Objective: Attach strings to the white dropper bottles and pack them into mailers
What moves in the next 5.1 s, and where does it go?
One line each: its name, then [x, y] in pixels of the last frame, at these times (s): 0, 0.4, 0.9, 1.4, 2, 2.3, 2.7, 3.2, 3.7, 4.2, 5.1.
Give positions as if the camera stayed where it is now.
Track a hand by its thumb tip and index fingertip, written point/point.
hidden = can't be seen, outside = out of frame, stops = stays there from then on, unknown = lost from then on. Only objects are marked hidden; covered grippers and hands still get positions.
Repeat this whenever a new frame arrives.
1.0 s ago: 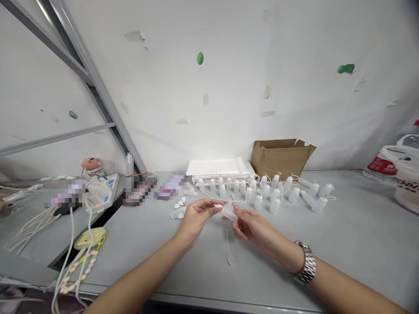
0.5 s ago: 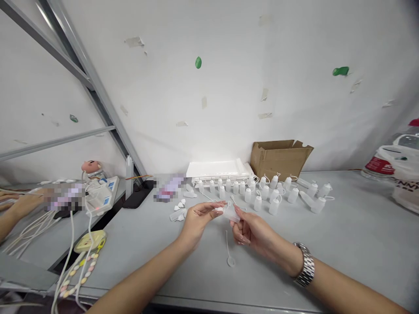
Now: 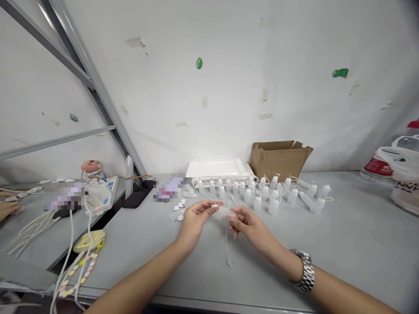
white dropper bottle with cap and string: [226, 212] [225, 211] [225, 211] [226, 213] [224, 212] [223, 211] [223, 211] [223, 210] [223, 211] [232, 206] [224, 213]
left hand: [218, 207]/[218, 203] [218, 206]/[217, 204] [217, 206]/[217, 203] [218, 207]/[217, 205] [224, 215]/[219, 196] [216, 204]/[215, 197] [215, 203]/[216, 201] [219, 211]/[218, 201] [217, 206]/[216, 199] [211, 200]/[207, 202] [209, 201]/[211, 203]
right hand: [227, 216]/[229, 214] [229, 211]/[225, 217] [227, 213]/[226, 215] [228, 210]/[227, 222] [228, 210]/[236, 222] [226, 215]/[239, 228] [227, 214]/[238, 228] [227, 215]/[240, 229] [228, 216]/[241, 231] [236, 208]/[235, 210] [228, 216]/[230, 221]

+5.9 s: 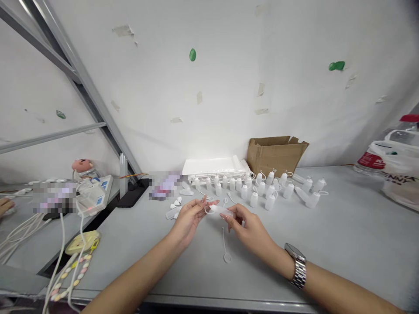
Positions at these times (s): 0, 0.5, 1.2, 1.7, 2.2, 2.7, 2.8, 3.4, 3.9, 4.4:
white dropper bottle with cap and string: [219, 210] [219, 213] [219, 208] [232, 215] [306, 210] [292, 203] stops
white dropper bottle: [175, 191] [175, 191] [175, 191] [175, 191] [175, 191] [175, 191] [180, 192] [205, 198] [228, 203] [232, 200]
white plastic string with loop: [225, 247] [225, 247] [225, 247] [225, 247] [225, 247] [225, 247] [225, 247] [225, 247] [225, 247] [224, 236]
left hand: [207, 199]/[204, 207] [211, 203]/[207, 214] [209, 200]/[211, 199] [206, 196]/[211, 193] [210, 204]/[208, 194] [172, 178]/[168, 172] [176, 185]/[168, 177] [185, 183]/[185, 182] [224, 221]/[222, 214] [225, 235]/[230, 235]
right hand: [224, 214]/[226, 220] [223, 219]/[227, 224] [224, 209]/[227, 220] [229, 221]/[230, 214] [294, 208]/[304, 217] [289, 217]/[290, 207] [270, 217]/[269, 207] [225, 213]/[219, 208] [226, 207]/[226, 213] [231, 202]/[228, 206]

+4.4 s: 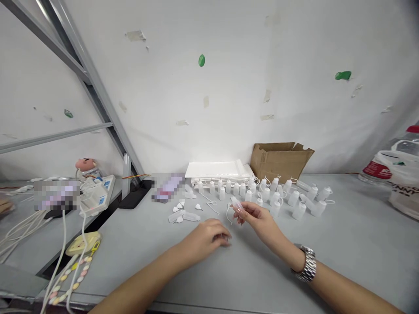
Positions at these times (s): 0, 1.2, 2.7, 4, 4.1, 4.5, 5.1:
white dropper bottle: [236, 205] [225, 218] [228, 216] [226, 220] [226, 216] [227, 220] [225, 215]
white plastic string with loop: [228, 242] [218, 212] [223, 212] [223, 217] [221, 211] [224, 215] [222, 211]
left hand: [230, 242]/[235, 241] [215, 206]/[217, 204] [219, 209]/[222, 208] [222, 212]/[225, 207] [219, 208]/[225, 207] [221, 210]/[228, 210] [217, 208]/[221, 204]
right hand: [236, 207]/[233, 212] [227, 224]/[227, 220] [231, 222]/[228, 214] [228, 224]/[227, 220] [229, 223]/[228, 218] [230, 227]/[228, 223] [228, 221]/[230, 215]

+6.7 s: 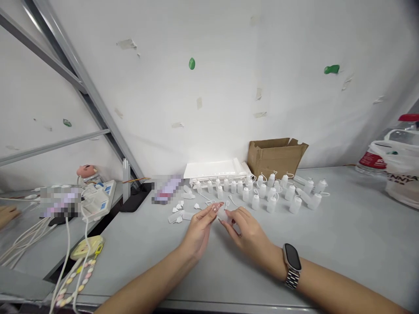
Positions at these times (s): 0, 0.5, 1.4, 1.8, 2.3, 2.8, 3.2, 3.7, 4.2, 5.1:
white dropper bottle: [223, 215] [221, 217] [222, 217] [224, 216] [220, 214] [223, 216] [223, 213] [223, 212] [223, 211] [227, 207]
white plastic string with loop: [221, 209] [219, 212] [224, 208] [220, 215] [222, 211] [220, 214] [219, 210] [222, 208] [218, 215] [226, 196]
left hand: [216, 207]/[221, 205] [215, 207]/[222, 204] [213, 204]/[219, 203] [219, 209]/[223, 206] [213, 203]/[220, 203] [218, 206]/[225, 209] [213, 202]/[219, 202] [218, 203]/[227, 209] [214, 202]/[219, 204] [210, 198]/[219, 192]
right hand: [225, 221]/[224, 219] [226, 222]/[219, 220] [220, 220]/[224, 227] [227, 220]/[226, 224] [222, 217]/[225, 229] [221, 221]/[230, 233] [221, 219]/[226, 214] [229, 212]/[233, 224] [228, 208]/[226, 221] [231, 202]/[235, 224]

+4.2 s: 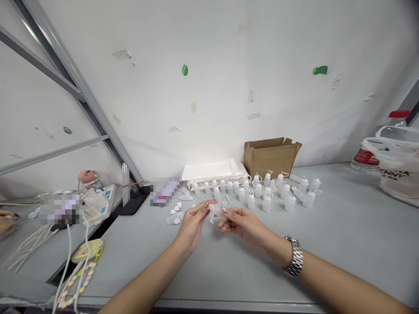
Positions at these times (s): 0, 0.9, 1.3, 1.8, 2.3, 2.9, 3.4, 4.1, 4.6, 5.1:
white dropper bottle: [217, 211] [221, 207] [220, 215] [219, 217] [217, 219] [219, 217] [220, 219] [225, 208] [225, 208] [220, 214]
white plastic string with loop: [213, 215] [220, 197] [220, 209] [227, 209] [213, 211] [216, 211] [218, 212] [219, 210] [224, 202] [215, 201]
left hand: [209, 203]/[214, 204] [204, 199]/[214, 193] [214, 205]/[218, 203] [217, 206]/[217, 199] [211, 202]/[222, 209] [212, 203]/[223, 215] [217, 207]/[224, 208] [190, 198]/[192, 191] [195, 206]/[201, 209] [188, 207]/[198, 206]
right hand: [222, 208]/[220, 221] [225, 202]/[228, 223] [220, 211]/[219, 224] [219, 216]/[225, 231] [220, 216]/[217, 231] [222, 214]/[219, 227] [222, 215]/[220, 229] [228, 204]/[226, 220] [228, 204]/[225, 221] [224, 210]/[218, 226]

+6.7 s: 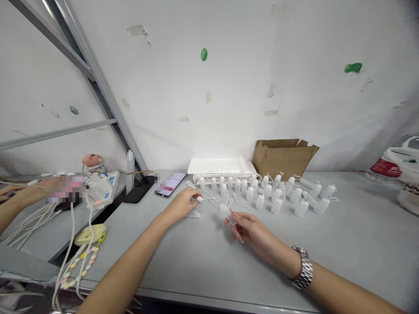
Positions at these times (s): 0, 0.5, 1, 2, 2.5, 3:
white plastic string with loop: [227, 202] [230, 202] [234, 201] [225, 204] [213, 216] [227, 209]
small white nozzle cap: [200, 199] [218, 199] [221, 208] stops
left hand: [200, 200]/[204, 199] [220, 202]/[224, 199] [222, 204]/[227, 203] stops
right hand: [231, 210]/[225, 225] [227, 214]/[227, 224] [225, 213]/[226, 220] [227, 215]/[231, 223] [231, 220]/[230, 216] [231, 206]/[230, 216]

